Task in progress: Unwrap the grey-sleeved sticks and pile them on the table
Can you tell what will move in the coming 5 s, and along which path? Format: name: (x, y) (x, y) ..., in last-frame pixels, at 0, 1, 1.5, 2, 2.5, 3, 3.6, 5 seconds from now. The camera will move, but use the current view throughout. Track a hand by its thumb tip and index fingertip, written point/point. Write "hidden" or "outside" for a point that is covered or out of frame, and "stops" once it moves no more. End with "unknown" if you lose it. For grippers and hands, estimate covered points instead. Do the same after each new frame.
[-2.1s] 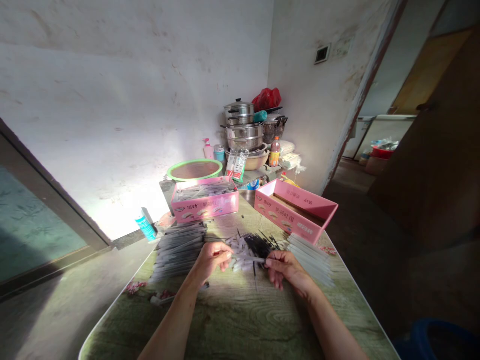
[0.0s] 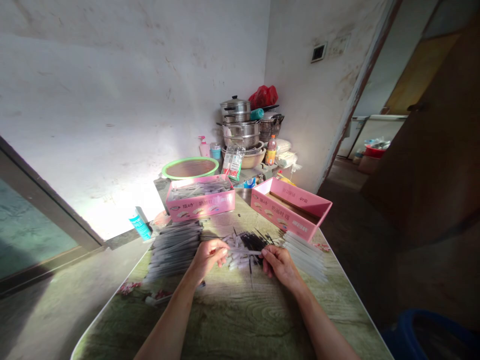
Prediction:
grey-sleeved stick: (245, 252) (235, 241) (236, 240) (244, 255) (266, 239) hidden hidden hidden
grey-sleeved stick: (163, 299) (163, 299) (163, 299) (163, 299) (163, 299) (163, 299) (173, 296) (248, 254)
left hand: (228, 250)/(230, 252) (221, 245)/(222, 245) (222, 245)/(222, 244) (230, 253)/(230, 252) (225, 247)/(226, 249) (216, 243)/(219, 238) (148, 304)/(158, 294) (234, 259)/(237, 256)
right hand: (262, 250)/(262, 262) (284, 241)/(286, 248) (317, 248)/(316, 250) (258, 248)/(259, 263) (274, 241)/(276, 250) (271, 247)/(274, 245) (271, 246)/(273, 245) (269, 243)/(266, 257)

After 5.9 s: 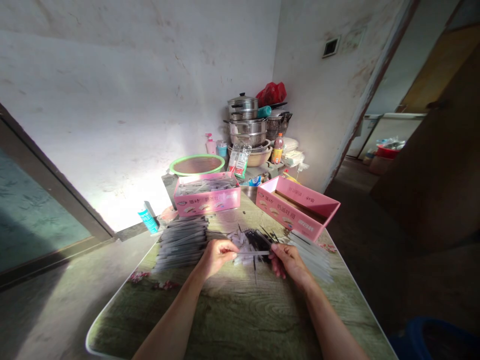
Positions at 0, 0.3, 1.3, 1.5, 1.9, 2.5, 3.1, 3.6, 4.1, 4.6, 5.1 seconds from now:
right hand: (272, 246)/(273, 258) (270, 249)/(274, 259) (269, 250)/(273, 260) (269, 250)/(273, 261) (273, 249)/(276, 254) (269, 248)/(266, 247) (269, 245)/(272, 257) stops

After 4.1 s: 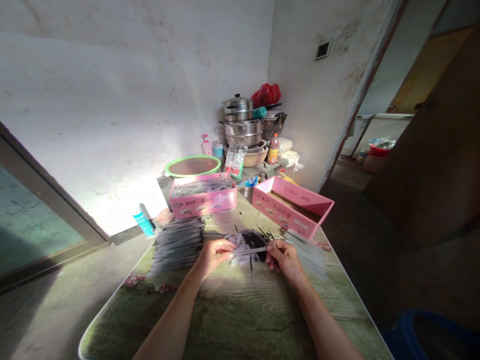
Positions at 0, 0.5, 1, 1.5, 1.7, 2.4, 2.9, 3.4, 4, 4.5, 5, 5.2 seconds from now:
grey-sleeved stick: (249, 251) (250, 250) (249, 248) (242, 242) stops
left hand: (233, 256)/(235, 249) (234, 256)/(236, 251) (233, 255)/(234, 251) (224, 248)/(227, 245) stops
right hand: (267, 245)/(269, 253) (267, 245)/(268, 253) (269, 243)/(269, 253) (293, 235)/(293, 241) (308, 236)/(306, 238) (282, 249)/(279, 249) (276, 251)/(276, 254) (319, 260)/(317, 263) (318, 264)/(316, 265) (313, 247)/(313, 245) (311, 248)/(311, 248) (310, 247)/(309, 249)

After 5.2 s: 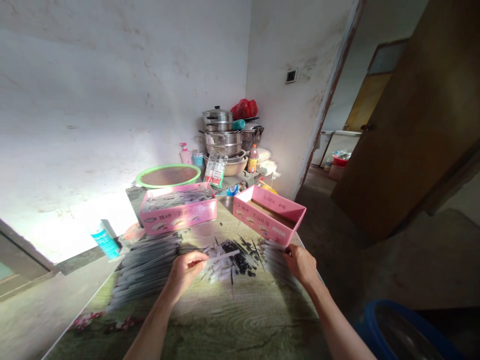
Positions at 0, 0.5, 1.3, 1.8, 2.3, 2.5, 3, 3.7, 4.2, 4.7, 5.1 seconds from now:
grey-sleeved stick: (223, 256) (222, 255) (221, 252) (224, 263) (277, 253) (277, 254) hidden hidden hidden hidden hidden
left hand: (206, 263)/(208, 261) (206, 263)/(207, 260) (203, 261)/(205, 258) (210, 266)/(211, 265) (215, 265)/(221, 263) (215, 267)/(222, 263) (213, 269)/(219, 263) (173, 272)/(179, 272) (183, 268)/(185, 271) (198, 261)/(201, 262) (216, 266)/(218, 264)
right hand: (287, 254)/(287, 255) (263, 241)/(260, 243) (238, 225)/(237, 227) (236, 256)/(237, 267) (290, 258)/(288, 259) (290, 259)/(289, 260) (271, 254)/(272, 254) (235, 268)/(235, 264) (235, 268)/(236, 264) (233, 267)/(230, 262) (226, 270)/(224, 275)

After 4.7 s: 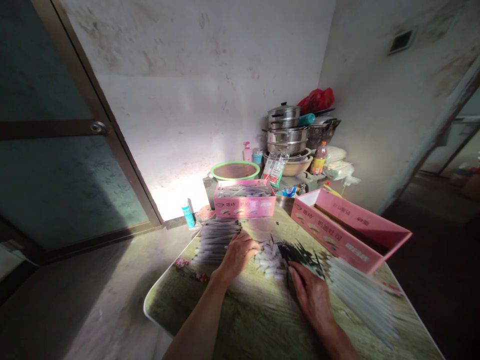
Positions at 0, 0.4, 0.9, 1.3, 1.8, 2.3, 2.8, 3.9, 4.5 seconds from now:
grey-sleeved stick: hidden (277, 266) (281, 257) (282, 257) (281, 259) (280, 256) (280, 259) (278, 262) (276, 266)
thin dark stick: hidden hidden hidden hidden (252, 239) (256, 241) (254, 240) (260, 250) (261, 253)
left hand: (257, 250)/(259, 253) (274, 261)/(276, 260) (211, 243)/(204, 246) (212, 249)/(205, 250) (243, 239)/(242, 237) (251, 244)/(250, 242) (252, 248)/(252, 244) (258, 256)/(261, 254) (258, 255)/(259, 256)
right hand: (292, 270)/(288, 264) (286, 269)/(281, 273) (297, 266)/(294, 270) (298, 267)/(295, 271) (297, 267)/(293, 273) (299, 266)/(294, 273) (296, 266)/(292, 273) (296, 263)/(290, 279) (293, 267)/(291, 280)

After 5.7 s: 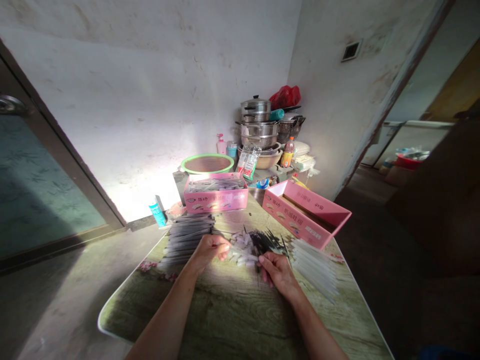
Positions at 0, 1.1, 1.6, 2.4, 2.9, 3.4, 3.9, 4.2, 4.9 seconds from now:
grey-sleeved stick: (246, 256) (255, 252) (252, 253) (246, 254) (302, 246) hidden hidden hidden hidden
thin dark stick: (233, 246) (228, 237) (228, 237) hidden hidden hidden hidden hidden hidden
grey-sleeved stick: hidden hidden hidden hidden hidden (183, 260) (183, 260) (187, 260) (208, 257)
left hand: (230, 247)/(231, 248) (227, 243)/(227, 245) (226, 241)/(226, 243) (235, 246)/(237, 248) (238, 246)/(244, 246) (234, 245)/(239, 238) (155, 255)/(155, 256) (166, 266)/(167, 267) (192, 267)/(194, 268)
right hand: (261, 256)/(260, 269) (273, 256)/(271, 257) (269, 254)/(266, 260) (260, 261)/(255, 263) (311, 250)/(309, 251) (308, 249)/(311, 249) (281, 253)/(282, 250) stops

